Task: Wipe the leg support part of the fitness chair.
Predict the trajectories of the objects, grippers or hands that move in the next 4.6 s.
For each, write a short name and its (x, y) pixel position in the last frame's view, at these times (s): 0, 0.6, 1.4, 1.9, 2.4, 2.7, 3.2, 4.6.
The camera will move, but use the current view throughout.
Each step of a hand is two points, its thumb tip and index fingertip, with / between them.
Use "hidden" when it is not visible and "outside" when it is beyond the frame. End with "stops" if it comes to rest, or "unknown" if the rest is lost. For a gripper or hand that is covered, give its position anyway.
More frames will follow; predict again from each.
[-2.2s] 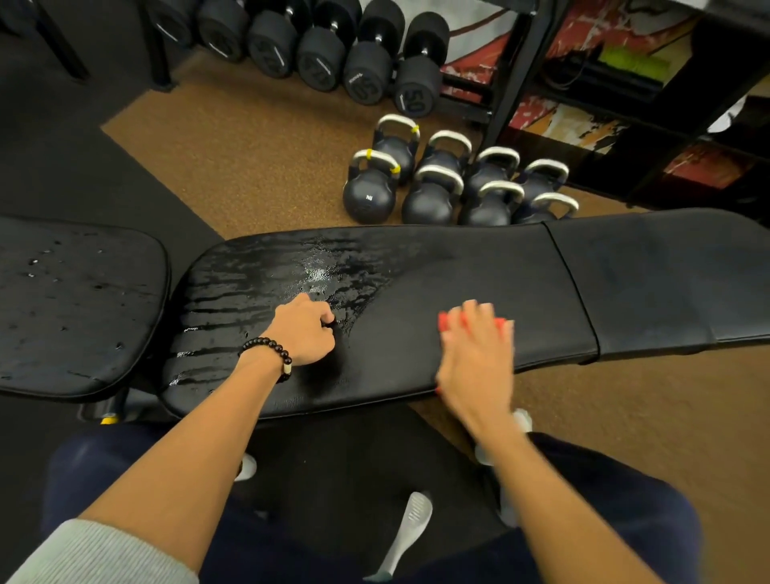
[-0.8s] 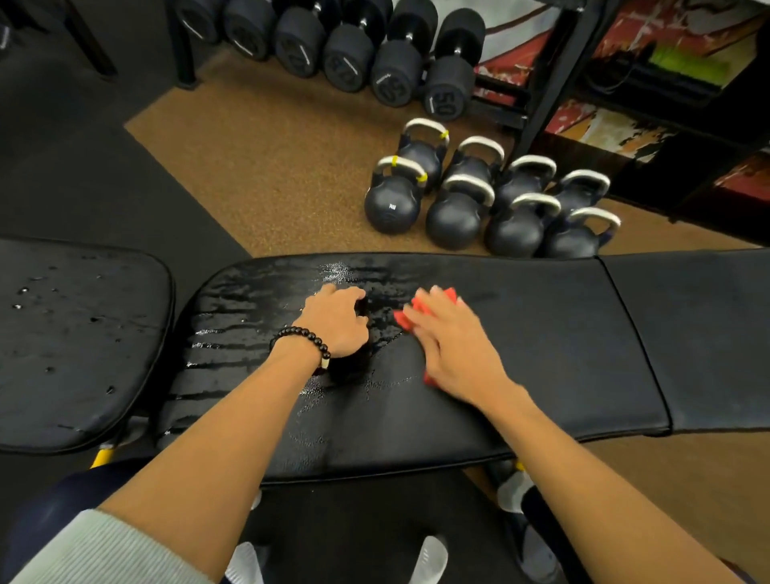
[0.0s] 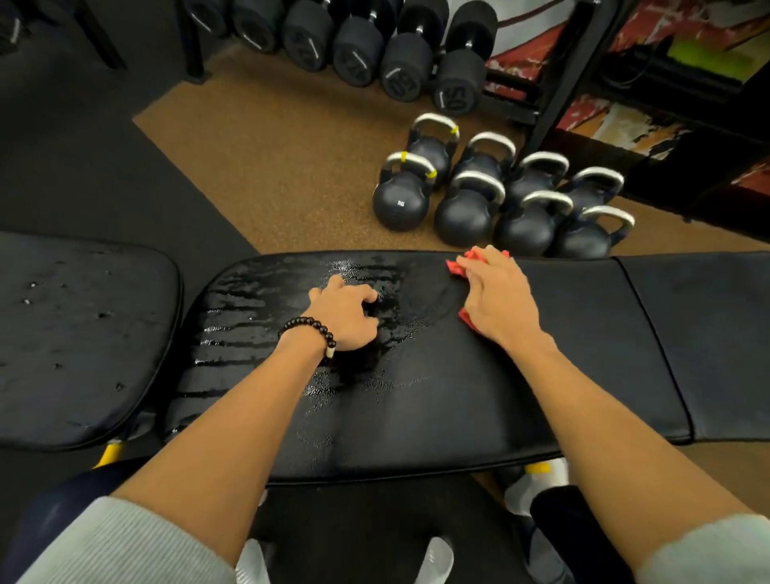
red cloth towel: (476, 282) (512, 279) (430, 346) (428, 332) (431, 295) (473, 273) (494, 263) (465, 338)
left hand: (378, 317)/(378, 293) (385, 317)/(376, 298) (377, 301)/(375, 302) (385, 325)/(376, 299) (380, 322)/(374, 300) (367, 323)/(376, 297) (364, 324)/(376, 296) (417, 362)/(380, 302)
right hand: (475, 289)/(464, 274) (501, 295)/(493, 271) (420, 364)/(406, 340) (424, 348)/(407, 328) (425, 308)/(415, 291) (464, 289)/(456, 272) (479, 275)/(471, 258) (467, 361)/(443, 324)

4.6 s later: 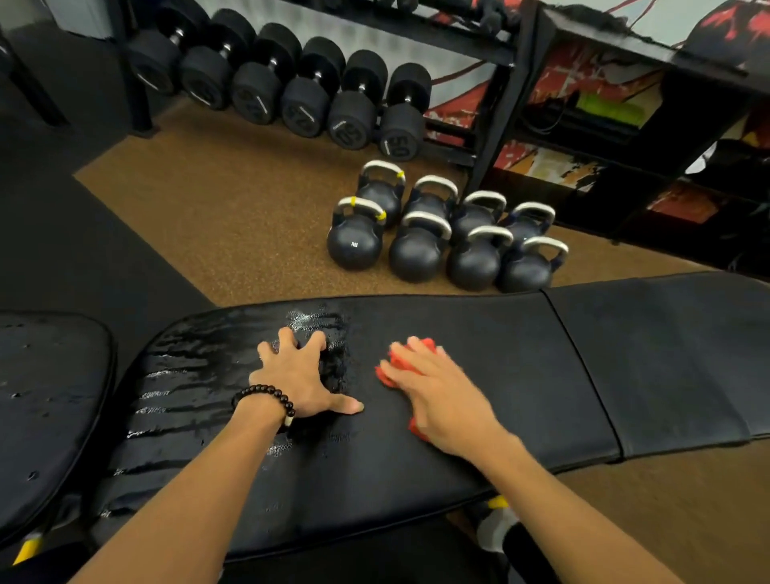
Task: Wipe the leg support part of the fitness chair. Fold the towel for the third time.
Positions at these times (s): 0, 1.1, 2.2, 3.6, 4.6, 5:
red cloth towel: (411, 379) (421, 405) (336, 473) (328, 420) (314, 467) (323, 459)
left hand: (364, 410)/(326, 351) (338, 389)/(324, 346) (275, 437)/(280, 427) (315, 449)/(331, 425) (262, 431)/(256, 404) (259, 426)/(236, 451)
right hand: (415, 402)/(389, 368) (424, 434)/(395, 399) (326, 440)/(307, 415) (325, 374)/(341, 340) (356, 474)/(390, 484) (290, 463)/(283, 419)

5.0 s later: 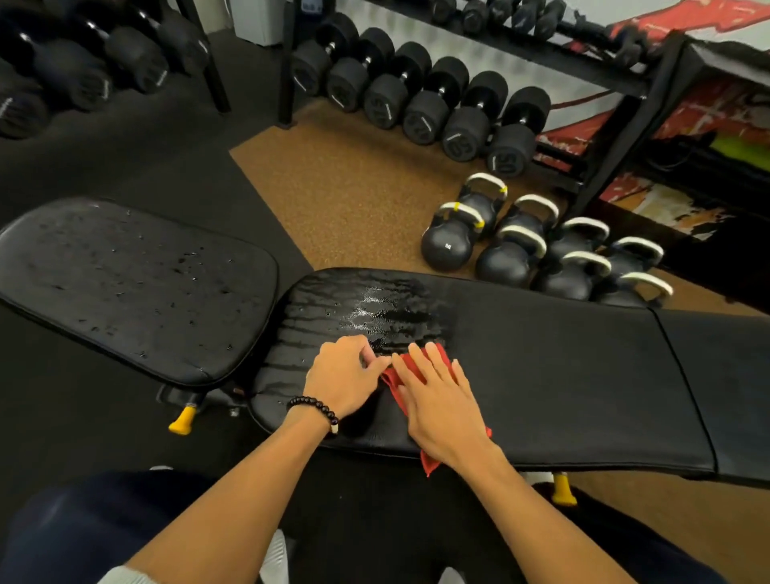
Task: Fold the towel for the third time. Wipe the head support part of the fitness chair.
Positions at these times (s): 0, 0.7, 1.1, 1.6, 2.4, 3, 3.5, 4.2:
red cloth towel: (428, 397) (485, 373) (415, 412) (364, 426) (371, 440) (284, 420) (275, 413) (328, 385)
left hand: (388, 355)/(369, 369) (376, 356)/(363, 336) (361, 342)/(363, 337) (313, 369)/(314, 358) (251, 385)/(258, 380) (231, 396)/(242, 400) (229, 383)/(243, 390) (248, 347)/(261, 378)
right hand: (405, 391)/(399, 359) (475, 372)/(460, 349) (400, 420)/(387, 391) (358, 444)/(324, 419) (372, 454)/(333, 444) (295, 437)/(264, 424) (279, 426)/(245, 423) (319, 400)/(291, 372)

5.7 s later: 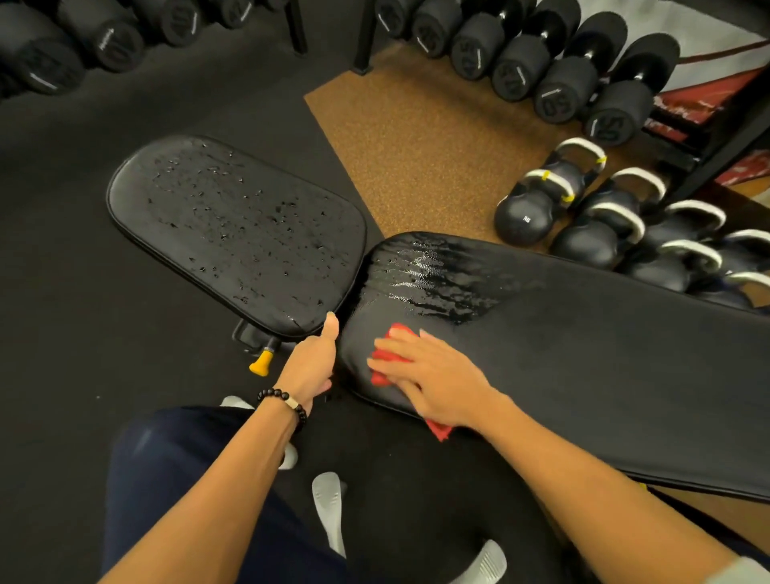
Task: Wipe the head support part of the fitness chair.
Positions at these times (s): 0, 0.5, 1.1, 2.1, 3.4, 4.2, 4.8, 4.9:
red cloth towel: (404, 371) (403, 375) (440, 362) (507, 391) (550, 331) (479, 365) (513, 344) (550, 337)
left hand: (331, 312)/(340, 345) (348, 314)/(337, 351) (374, 304)/(369, 330) (405, 311)/(388, 351) (458, 333)/(439, 310) (429, 317)/(440, 313) (445, 305)/(440, 291) (446, 308)/(441, 298)
right hand: (400, 382)/(376, 365) (397, 389)/(374, 377) (411, 371)/(400, 352) (494, 397)/(477, 370) (540, 330)/(528, 305) (469, 378)/(446, 349) (505, 346)/(488, 311) (541, 333)/(525, 309)

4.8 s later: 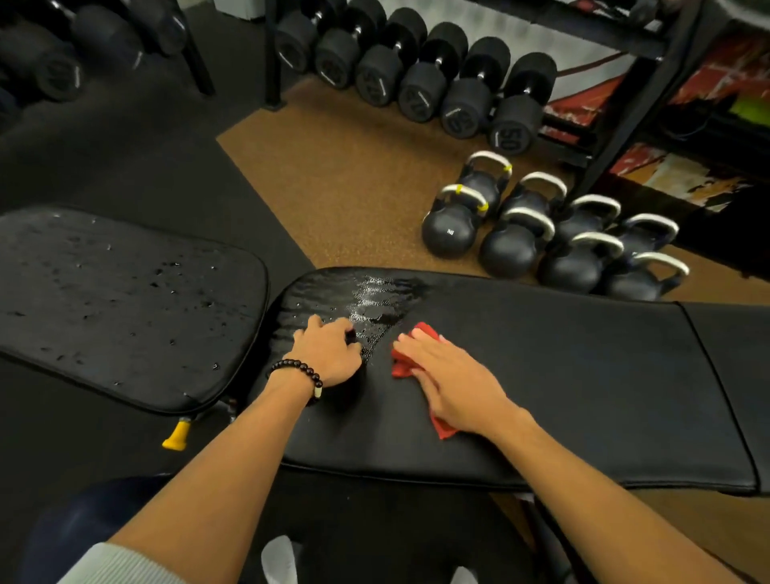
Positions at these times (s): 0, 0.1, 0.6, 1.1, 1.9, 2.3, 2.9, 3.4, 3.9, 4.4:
red cloth towel: (427, 371) (462, 356) (421, 360) (409, 388) (459, 316) (466, 328) (466, 324) (415, 387) (361, 415) (355, 395)
left hand: (356, 342)/(352, 327) (358, 345)/(355, 334) (361, 357)/(353, 334) (336, 350)/(354, 332) (334, 344)/(356, 338) (336, 344)/(355, 332) (337, 346)/(355, 333) (336, 368)/(339, 365) (336, 413)/(326, 392) (362, 432)/(361, 411)
right hand: (420, 374)/(399, 341) (453, 354)/(437, 332) (419, 365)/(395, 348) (411, 400)/(379, 384) (438, 312)/(437, 286) (462, 333)/(443, 305) (460, 326)/(441, 302) (422, 392)/(386, 369) (356, 387)/(340, 371) (355, 332)/(355, 333)

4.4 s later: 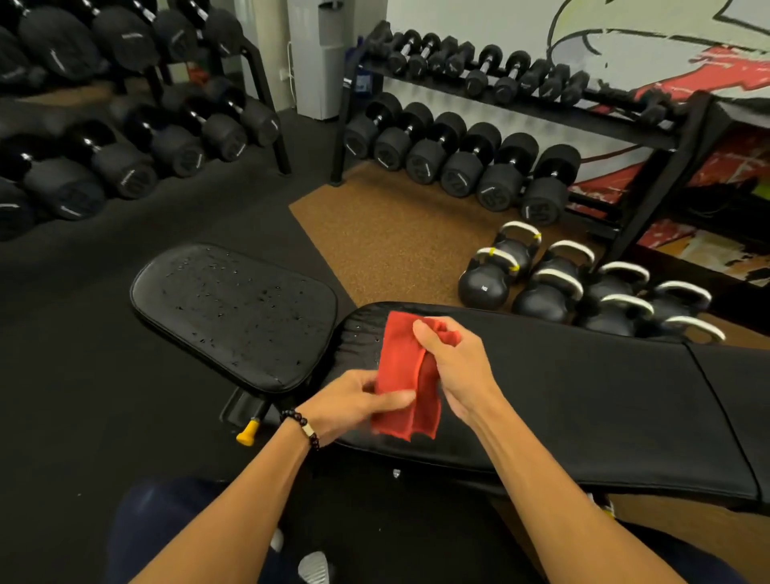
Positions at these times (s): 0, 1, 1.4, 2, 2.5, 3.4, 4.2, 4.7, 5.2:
red cloth towel: (409, 373) (399, 384) (380, 358) (360, 380) (363, 343) (410, 334) (367, 347) (384, 351) (435, 362)
left hand: (414, 396)/(411, 393) (356, 366)/(354, 365) (338, 392)/(320, 378) (317, 371)/(323, 380) (320, 363)/(318, 381) (333, 354)/(315, 385) (331, 354)/(315, 387) (331, 354)/(315, 386) (332, 354)/(322, 389)
right hand: (412, 328)/(412, 329) (371, 390)/(367, 370) (360, 360)/(354, 343) (345, 389)/(331, 374) (348, 344)/(341, 330) (401, 332)/(394, 319) (348, 348)/(340, 340) (368, 349)/(358, 335) (421, 364)/(413, 345)

